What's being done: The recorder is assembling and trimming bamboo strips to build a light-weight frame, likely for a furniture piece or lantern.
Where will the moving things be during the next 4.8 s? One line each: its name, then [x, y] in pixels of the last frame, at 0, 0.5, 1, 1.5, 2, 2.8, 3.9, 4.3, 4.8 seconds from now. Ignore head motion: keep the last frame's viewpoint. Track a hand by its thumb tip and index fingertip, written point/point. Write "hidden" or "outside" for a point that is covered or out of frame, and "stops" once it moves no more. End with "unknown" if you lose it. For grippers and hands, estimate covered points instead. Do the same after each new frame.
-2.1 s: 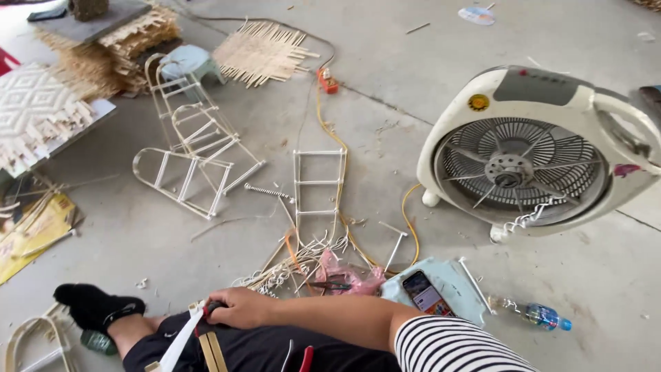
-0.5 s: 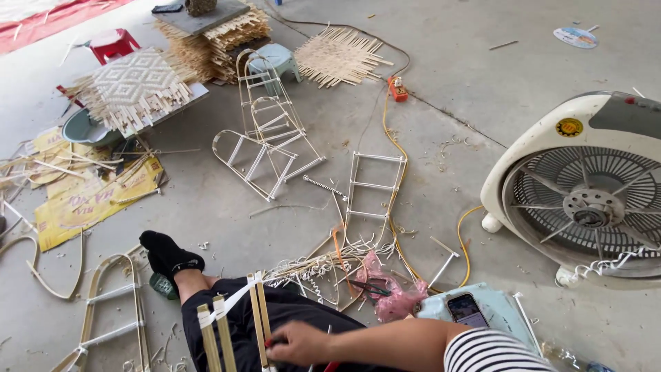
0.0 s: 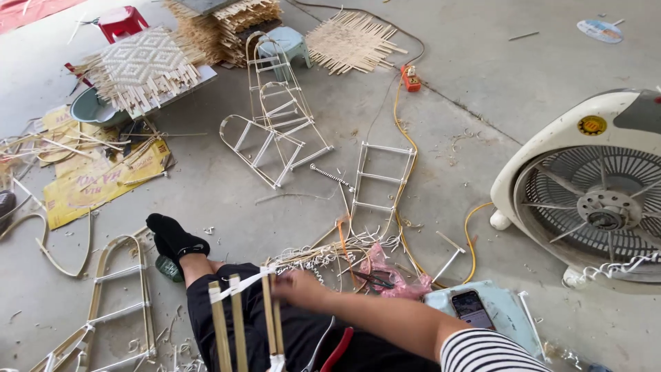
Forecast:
arched bamboo frame with white-wrapped rungs: hidden [257, 337] [139, 336] [188, 344] [233, 296] [275, 293] [264, 305] [258, 309] [269, 315]
small dark hand tool with red tip: [282, 300] [283, 271] [281, 368] outside [281, 343] [274, 316] [273, 281] [273, 296] [302, 330]
right hand: [274, 292]/[274, 290] [278, 278]/[272, 281] [276, 364]/outside outside [269, 364]/[266, 366] [270, 328]/[272, 325] [256, 290]/[254, 285] [265, 304]/[256, 289] [286, 314]/[275, 315]

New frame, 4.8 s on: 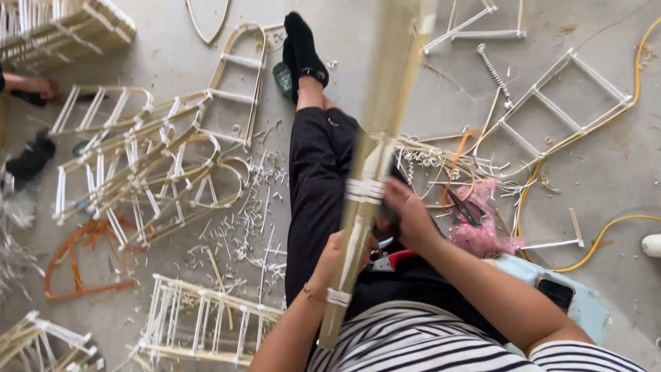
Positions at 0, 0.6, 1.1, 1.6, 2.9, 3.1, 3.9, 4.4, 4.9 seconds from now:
arched bamboo frame with white-wrapped rungs: [369, 181] [408, 184] [423, 135] [396, 138] [359, 106] [362, 110] [373, 119] [348, 112] [391, 135]
small dark hand tool with red tip: [390, 212] [406, 194] [420, 177] [399, 173] [378, 162] [375, 182] [382, 170] [363, 208] [397, 195]
left hand: [363, 230]/[375, 239] [371, 230]/[385, 236] [354, 247]/[367, 221] [363, 238]/[371, 219] [337, 234]/[340, 222] unknown
right hand: [385, 190]/[373, 183] [391, 193]/[381, 186] [418, 143]/[403, 145] [386, 177]/[387, 162] [356, 185]/[364, 151] [357, 199]/[367, 158] [356, 196]/[361, 165] [351, 206]/[354, 179] [381, 200]/[380, 191]

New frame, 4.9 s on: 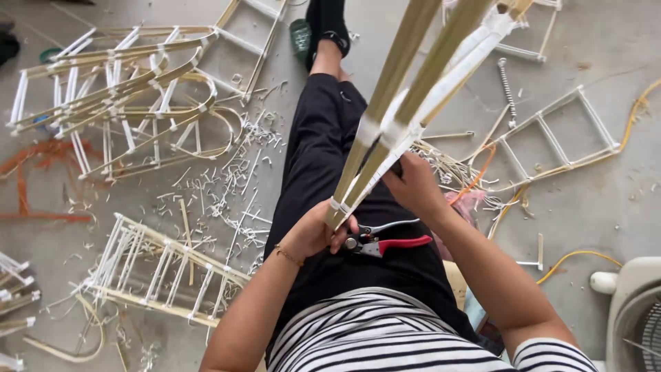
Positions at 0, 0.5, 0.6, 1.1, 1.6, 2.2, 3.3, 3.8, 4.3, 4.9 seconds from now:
arched bamboo frame with white-wrapped rungs: [408, 103] [425, 107] [419, 102] [404, 99] [275, 139] [207, 234] [214, 224] [228, 71] [274, 122] [362, 117]
small dark hand tool with red tip: [397, 167] [368, 175] [363, 176] [364, 169] [366, 162] [349, 179] [375, 150] [384, 162] [394, 201] [430, 186]
left hand: [344, 204]/[355, 201] [359, 209]/[370, 186] [361, 206]/[369, 186] [356, 206]/[364, 185] [333, 189]/[349, 192] [330, 199]/[340, 178] [331, 203]/[345, 187] [267, 183]/[283, 159] [310, 190]/[308, 166] [305, 190]/[303, 167]
right hand: [379, 169]/[379, 160] [361, 188]/[359, 171] [361, 181]/[362, 174] [361, 187]/[360, 175] [352, 160]/[359, 157] [342, 187]/[345, 162] [362, 164]/[360, 123] [358, 162]/[373, 167] [396, 213]/[376, 189] [402, 193]/[407, 163]

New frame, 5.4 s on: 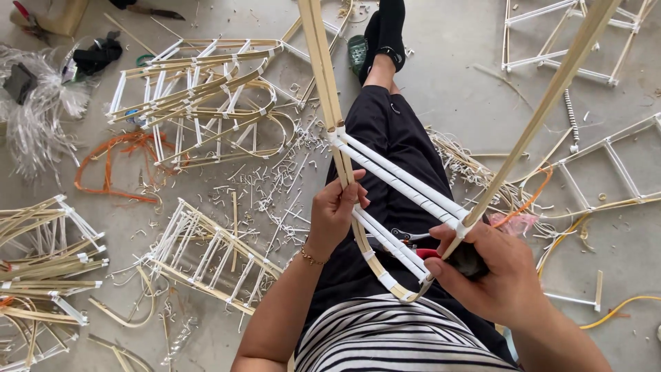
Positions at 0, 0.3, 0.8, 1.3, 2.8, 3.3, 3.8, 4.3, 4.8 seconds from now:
arched bamboo frame with white-wrapped rungs: [403, 165] [405, 166] [404, 162] [391, 130] hidden [383, 109] [370, 91] [436, 142] [397, 154]
small dark hand tool with red tip: [462, 259] [464, 266] [465, 275] [494, 178] [650, 238] outside outside stops
left hand: [355, 184]/[364, 173] [356, 186]/[365, 177] [355, 185]/[365, 176] [362, 185]/[381, 186] unknown
right hand: [432, 260]/[441, 232] [430, 261]/[436, 231] [425, 262]/[433, 239] [458, 181]/[453, 148] [504, 166]/[475, 158] [594, 329]/[614, 322] [586, 335]/[612, 334] [559, 164]/[537, 139] [498, 168]/[476, 166]

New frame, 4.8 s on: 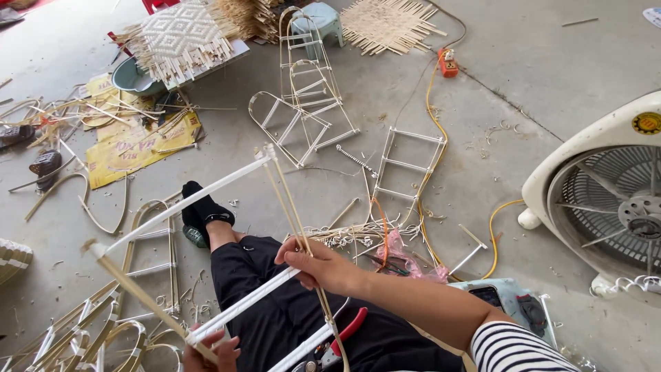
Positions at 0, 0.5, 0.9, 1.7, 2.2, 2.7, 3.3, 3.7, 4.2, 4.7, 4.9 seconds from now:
arched bamboo frame with white-wrapped rungs: [243, 295] [235, 300] [245, 301] [242, 301] [252, 301] [261, 299] [237, 331] [238, 331] [232, 355] [229, 368] [238, 362]
pruning shears with red and silver handles: [333, 348] [333, 348] [333, 348] [333, 348] [333, 348] [333, 348] [333, 348] [333, 348] [333, 338] [340, 327] [345, 297]
left hand: [226, 339]/[200, 330] [206, 344]/[201, 335] [210, 342]/[210, 332] [183, 326]/[161, 313] [188, 326]/[174, 308] [193, 323]/[181, 303] [65, 337]/[40, 311] [55, 352]/[58, 330] unknown
right hand: [287, 254]/[280, 262] [288, 268]/[284, 268] [292, 266]/[289, 265] [287, 269]/[283, 267] [292, 266]/[288, 264] [303, 260]/[296, 260] [302, 289]/[292, 280] [311, 315]/[285, 282] [343, 355]/[314, 319] [357, 330]/[347, 306] [352, 302]/[351, 308]

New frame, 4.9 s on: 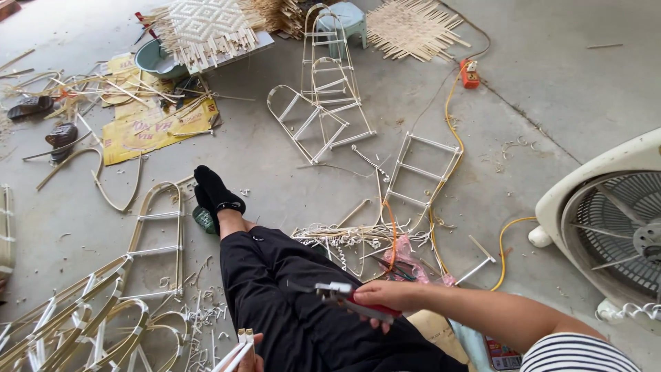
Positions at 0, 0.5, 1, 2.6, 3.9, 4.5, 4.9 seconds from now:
arched bamboo frame with white-wrapped rungs: [236, 354] outside outside [327, 350] [311, 353] outside outside
pruning shears with red and silver handles: [349, 300] [352, 298] [355, 304] hidden [342, 325] [336, 328] [333, 325]
left hand: [247, 342]/[256, 334] [290, 346]/[293, 326] [276, 341]/[282, 316] [311, 333]/[317, 333] [309, 331]/[313, 318] [300, 338]/[307, 331] [295, 340]/[305, 336]
right hand: [356, 305]/[353, 311] [384, 334]/[355, 327] [377, 331]/[369, 321] unknown

